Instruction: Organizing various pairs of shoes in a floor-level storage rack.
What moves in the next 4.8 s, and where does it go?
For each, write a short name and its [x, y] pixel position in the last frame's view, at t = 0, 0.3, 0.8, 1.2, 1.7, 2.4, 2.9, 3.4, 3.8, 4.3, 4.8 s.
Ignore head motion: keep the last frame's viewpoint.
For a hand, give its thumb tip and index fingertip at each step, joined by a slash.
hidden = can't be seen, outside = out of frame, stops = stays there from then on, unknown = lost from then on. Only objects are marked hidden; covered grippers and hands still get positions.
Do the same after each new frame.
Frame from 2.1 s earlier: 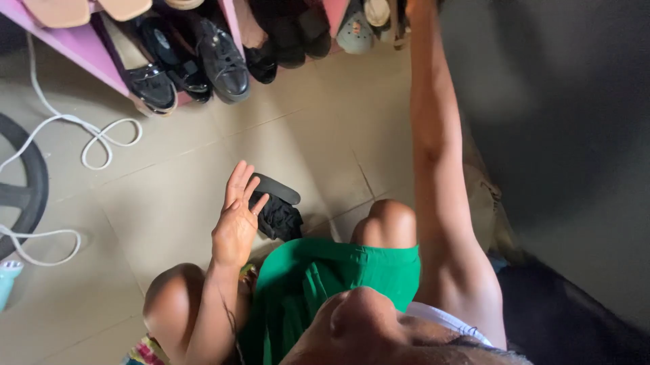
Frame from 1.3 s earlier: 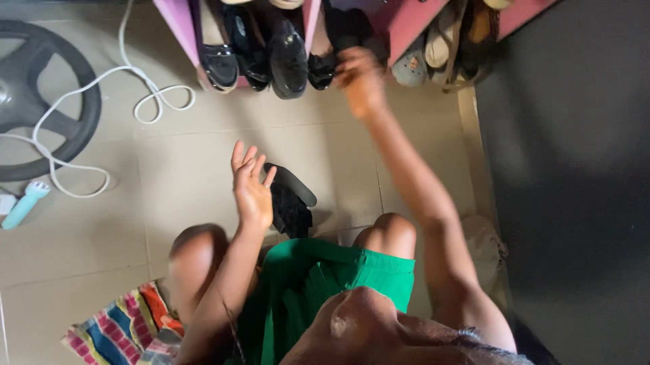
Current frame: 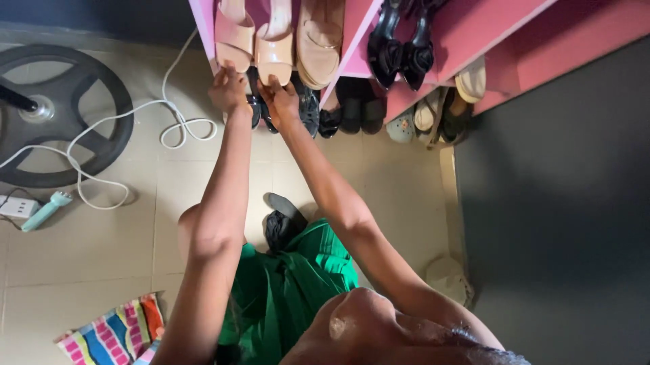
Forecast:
beige loafer with gold chain: [320, 39] [320, 39] [320, 39] [317, 38] [308, 31] [325, 34] [319, 51] hidden hidden hidden hidden
beige loafer with gold chain: hidden hidden hidden hidden [297, 75] [292, 122] [284, 115] [317, 54] [313, 46] [310, 44] [319, 36]
left hand: [231, 60]/[232, 64] [234, 63]/[236, 65] [245, 70]/[247, 73] [299, 79]/[304, 78] [300, 82]/[302, 78] [271, 168]/[273, 163] [259, 177]/[261, 168] [303, 92]/[306, 90] [304, 76]/[309, 76] [295, 86]/[286, 77] [330, 96]/[323, 92]
right hand: [272, 75]/[272, 72] [276, 71]/[273, 72] [283, 81]/[286, 94] [323, 72]/[322, 78] [315, 61]/[313, 59] [331, 69]/[328, 67] [323, 86]/[321, 83] [339, 118]/[341, 109] [331, 108]/[335, 95] [303, 90]/[312, 69] [371, 99]/[380, 88]

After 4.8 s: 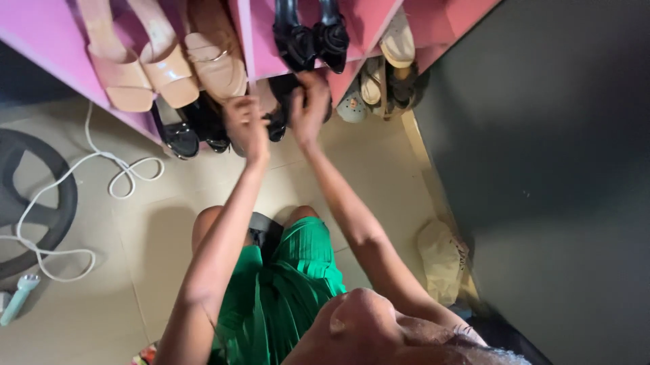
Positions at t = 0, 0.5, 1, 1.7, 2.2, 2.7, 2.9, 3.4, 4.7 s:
black heel with rosette: [294, 36] [283, 35] [254, 37] [269, 30] stops
black heel with rosette: [331, 34] [322, 21] [289, 24] [305, 27] stops
black ballet flat with bow: [271, 112] [271, 112] [271, 112] [271, 112] [264, 115] [287, 121] [306, 153] [345, 136] [347, 17]
black ballet flat with bow: hidden hidden hidden hidden hidden [269, 109] [289, 141] [324, 146] [323, 106]
left hand: [256, 99]/[249, 96] [290, 70]/[290, 72] [261, 77]/[260, 76] [262, 175]/[255, 169] [255, 189]/[245, 180] [267, 154]/[270, 151] [291, 162]/[295, 154] [310, 162]/[303, 148] [308, 135]/[300, 123]
right hand: [299, 89]/[303, 75] [314, 34]/[330, 13] [288, 49]/[297, 29] [289, 124]/[297, 129] [273, 129]/[272, 133] [299, 159]/[296, 161] [318, 187]/[312, 186] [359, 177]/[358, 171] [335, 135]/[326, 137]

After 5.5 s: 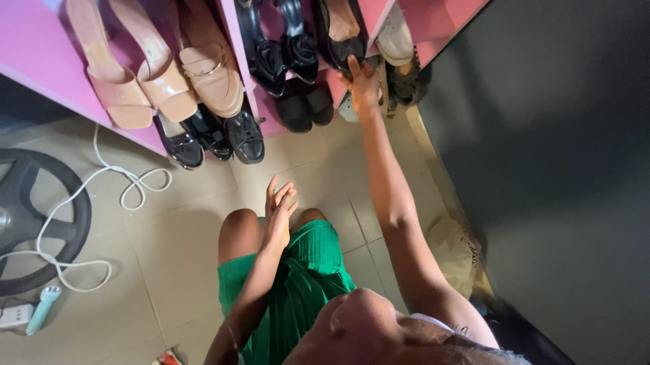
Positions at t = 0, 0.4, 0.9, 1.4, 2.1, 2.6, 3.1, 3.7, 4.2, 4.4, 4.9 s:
black ballet flat with bow: [342, 28] [327, 36] [304, 40] stops
black lace-up shoe: [245, 136] [245, 136] [235, 131] [236, 137] [259, 185] [289, 169] [268, 122] [266, 116] stops
left hand: [290, 191]/[277, 177] [277, 201]/[265, 187] [248, 213]/[235, 200] [237, 210]/[224, 199] [237, 164]/[251, 156] [261, 190]/[251, 179] [243, 217]/[245, 204] [241, 219]/[238, 204] [239, 220]/[237, 204] [230, 223]/[227, 208] [274, 184]/[265, 167]
right hand: [352, 59]/[356, 71] [353, 68]/[363, 66] [252, 147]/[258, 149] [253, 158]/[257, 164] [289, 229]/[304, 216] [310, 201]/[301, 203] [280, 139]/[280, 145] [276, 127]/[279, 138] [257, 145]/[254, 150] [248, 140]/[266, 139] [270, 145]/[273, 124]

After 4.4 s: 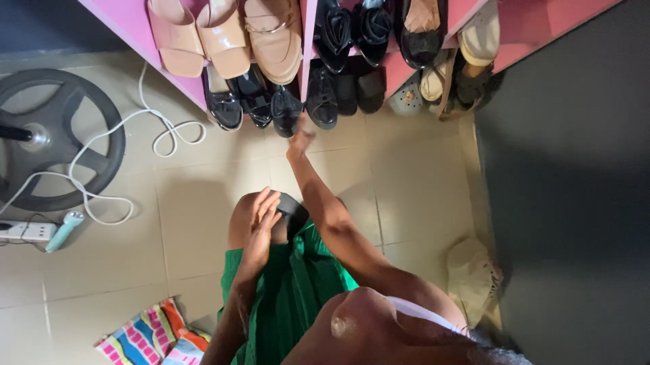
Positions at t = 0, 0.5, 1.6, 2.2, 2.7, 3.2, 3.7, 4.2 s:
black lace-up shoe: [322, 98] [321, 101] [312, 109] [308, 121] [314, 174] [319, 183] [328, 162] [327, 135]
black slide sandal: [345, 90] [345, 90] [340, 96] [335, 115] [336, 115] [378, 98] stops
left hand: [272, 207]/[271, 190] [320, 175]/[315, 156] [310, 156]/[313, 159] [309, 128]/[310, 129] [308, 207]/[315, 206] [307, 219]/[314, 216] [319, 199]/[323, 196] [330, 186]/[323, 172]
right hand: [296, 123]/[312, 125] [317, 133]/[325, 112] [345, 115]/[342, 118] [339, 131]/[338, 132] [341, 134]/[339, 132] [379, 115]/[380, 112] [353, 161]/[345, 157] [338, 166]/[332, 163]

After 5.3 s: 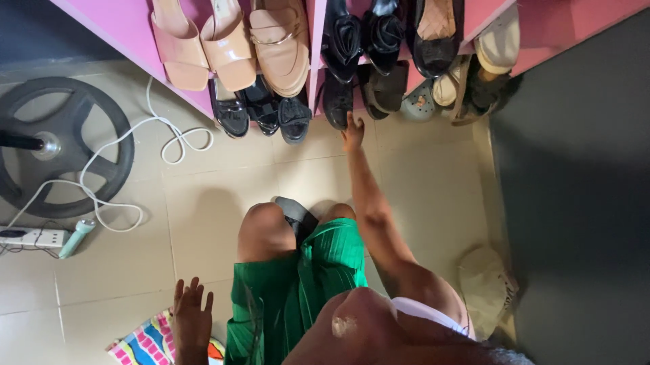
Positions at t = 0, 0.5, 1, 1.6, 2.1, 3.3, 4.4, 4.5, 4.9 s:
black lace-up shoe: [295, 119] [298, 113] [302, 134] [356, 110] [347, 96] stops
black patent flat with grey insole: [262, 107] [262, 107] [262, 107] [262, 107] [262, 107] [287, 132] [262, 237] [259, 238] [258, 180]
black patent flat with beige insole: hidden hidden hidden hidden hidden [252, 98] [288, 96] [291, 102] [300, 146]
left hand: [182, 294]/[180, 280] [196, 288]/[194, 274] [206, 277]/[204, 261] [211, 264]/[209, 250] [211, 260]/[209, 245] [241, 188]/[249, 169] [213, 220]/[270, 199] [211, 219]/[266, 199] [219, 164]/[262, 150]
right hand: [351, 116]/[354, 118] [297, 123]/[296, 123] [306, 163]/[300, 161] [351, 136]/[348, 132] [343, 109]/[346, 106] [310, 174]/[307, 176] [289, 116]/[288, 117] [294, 121]/[293, 123] [318, 189]/[314, 186]

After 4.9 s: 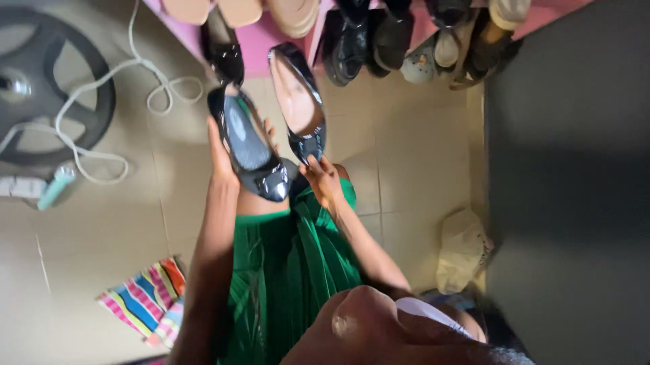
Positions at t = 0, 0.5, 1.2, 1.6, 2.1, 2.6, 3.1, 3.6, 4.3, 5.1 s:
black patent flat with grey insole: [249, 142] [252, 133] [189, 246] [186, 250] [256, 169] [272, 67] [287, 49] [288, 58] stops
black patent flat with beige insole: [299, 103] [290, 116] [281, 63] [288, 70] [288, 70] [288, 70] hidden hidden hidden hidden
black patent loafer: [222, 53] [222, 53] [222, 53] [222, 53] [222, 53] [222, 53] [222, 53] [226, 60] [225, 60] [242, 66]
left hand: [205, 121]/[253, 109] [212, 109]/[246, 97] [137, 244]/[192, 208] [135, 249]/[189, 211] [210, 148]/[263, 134] [174, 229]/[197, 205] [149, 284]/[164, 258] [146, 299]/[163, 268] [141, 350]/[153, 322] [207, 123]/[176, 93]
right hand: [310, 158]/[306, 154] [315, 177]/[312, 171] [283, 87]/[282, 83] [286, 103]/[287, 102] [291, 204]/[283, 189] [287, 88]/[286, 83] [295, 51]/[294, 56] [240, 79]/[247, 82] [231, 74]/[236, 71] [276, 93]/[274, 80]

